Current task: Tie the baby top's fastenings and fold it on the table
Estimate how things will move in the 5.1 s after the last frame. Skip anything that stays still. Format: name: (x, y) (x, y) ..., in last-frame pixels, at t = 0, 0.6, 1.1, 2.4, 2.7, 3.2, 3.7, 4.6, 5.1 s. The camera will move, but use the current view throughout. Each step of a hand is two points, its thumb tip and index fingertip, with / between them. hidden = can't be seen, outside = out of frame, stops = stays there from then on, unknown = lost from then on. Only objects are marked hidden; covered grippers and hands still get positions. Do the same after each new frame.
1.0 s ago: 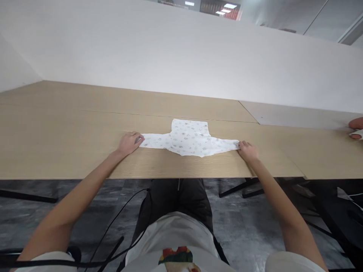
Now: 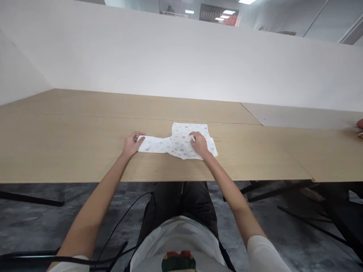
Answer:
left hand: (144, 138)/(143, 135) (147, 135)/(144, 130) (199, 139)/(200, 135) (171, 155)/(174, 155) (170, 134)/(171, 131) (168, 138)/(169, 135) (168, 138)/(168, 137) (168, 137)/(167, 139) (164, 135)/(165, 138)
right hand: (194, 140)/(189, 136) (185, 142)/(184, 139) (217, 127)/(215, 129) (219, 153)/(216, 151) (215, 136)/(215, 135) (209, 137)/(210, 139) (203, 136)/(205, 134) (206, 137)/(204, 137) (212, 133)/(210, 133)

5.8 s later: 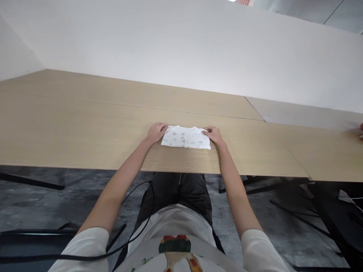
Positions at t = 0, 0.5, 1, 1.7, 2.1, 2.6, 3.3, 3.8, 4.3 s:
white patterned baby top: (186, 138) (186, 137) (186, 137) (188, 134) (195, 108) (188, 149) (187, 144) stops
left hand: (167, 127)/(169, 127) (168, 128)/(169, 128) (168, 129)/(169, 128) (167, 120)/(166, 121) (159, 78)/(157, 77) (165, 128)/(161, 128) (174, 123)/(175, 124) (186, 129)/(186, 131) (187, 128)/(187, 130)
right hand: (203, 132)/(203, 132) (203, 131)/(203, 131) (203, 131)/(203, 131) (210, 122)/(211, 124) (244, 87)/(241, 89) (206, 129)/(211, 131) (199, 126)/(197, 126) (189, 130)/(187, 129) (190, 129)/(188, 129)

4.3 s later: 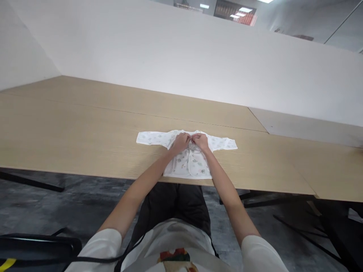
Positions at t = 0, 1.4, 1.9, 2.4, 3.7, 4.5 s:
left hand: (190, 137)/(191, 139) (190, 145)/(188, 148) (192, 148)/(192, 147) (191, 152)/(187, 156) (188, 153)/(188, 153) (188, 138)/(189, 138)
right hand: (193, 138)/(191, 138) (192, 147)/(194, 143) (191, 145)/(192, 141) (198, 152)/(196, 144) (196, 153)/(196, 150) (193, 138)/(192, 139)

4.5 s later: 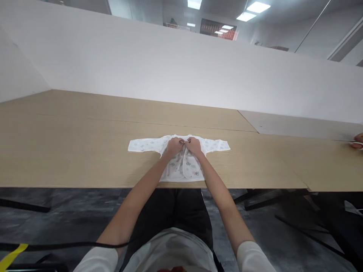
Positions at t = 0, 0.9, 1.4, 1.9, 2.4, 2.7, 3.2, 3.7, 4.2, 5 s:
left hand: (182, 143)/(183, 142) (183, 141)/(185, 141) (182, 140)/(183, 139) (182, 141)/(183, 141) (178, 146)/(182, 149) (178, 148)/(183, 150) (184, 150)/(185, 150) (182, 148)/(184, 147) (182, 149)/(184, 148) (184, 158)/(184, 159)
right hand: (187, 143)/(186, 143) (186, 142)/(185, 142) (184, 142)/(185, 142) (185, 143)/(185, 145) (183, 147)/(188, 152) (184, 153)/(188, 154) (188, 152)/(189, 152) (187, 151)/(188, 153) (185, 152)/(188, 153) (183, 154)/(190, 160)

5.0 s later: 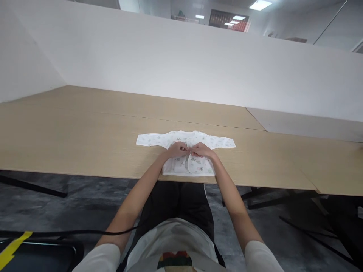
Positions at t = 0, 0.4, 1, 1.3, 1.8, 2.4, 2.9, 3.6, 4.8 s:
white patterned baby top: (188, 153) (189, 153) (189, 153) (188, 153) (188, 153) (188, 153) (188, 153) (188, 153) (192, 112)
left hand: (189, 153)/(189, 154) (189, 156)/(191, 155) (189, 154)/(190, 154) (189, 153)/(190, 154) (188, 154)/(189, 155) (190, 155)/(191, 153) (189, 156)/(190, 154) (187, 156)/(189, 155) (145, 99)/(140, 97)
right hand: (188, 149)/(195, 155) (191, 155)/(197, 158) (190, 154)/(196, 156) (191, 153)/(196, 156) (190, 154)/(191, 156) (188, 154)/(195, 157) (189, 154)/(196, 157) (190, 155)/(196, 157) (247, 113)/(251, 115)

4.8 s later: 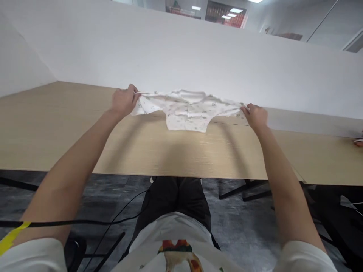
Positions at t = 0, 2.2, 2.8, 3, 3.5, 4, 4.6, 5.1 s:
white patterned baby top: (188, 110) (185, 145) (184, 147) (184, 146) (183, 146) (185, 146) (186, 146) (186, 149)
left hand: (142, 96)/(136, 94) (136, 148)/(135, 143) (135, 149)/(132, 141) (134, 148)/(132, 141) (134, 147)/(132, 142) (189, 142)/(191, 135) (162, 159)/(167, 154) (165, 158)/(168, 157)
right hand: (242, 110)/(245, 112) (221, 170)/(217, 156) (222, 145)/(222, 137) (191, 145)/(188, 139) (175, 160)/(175, 154) (158, 207)/(155, 208) (208, 174)/(203, 169) (209, 162)/(204, 159)

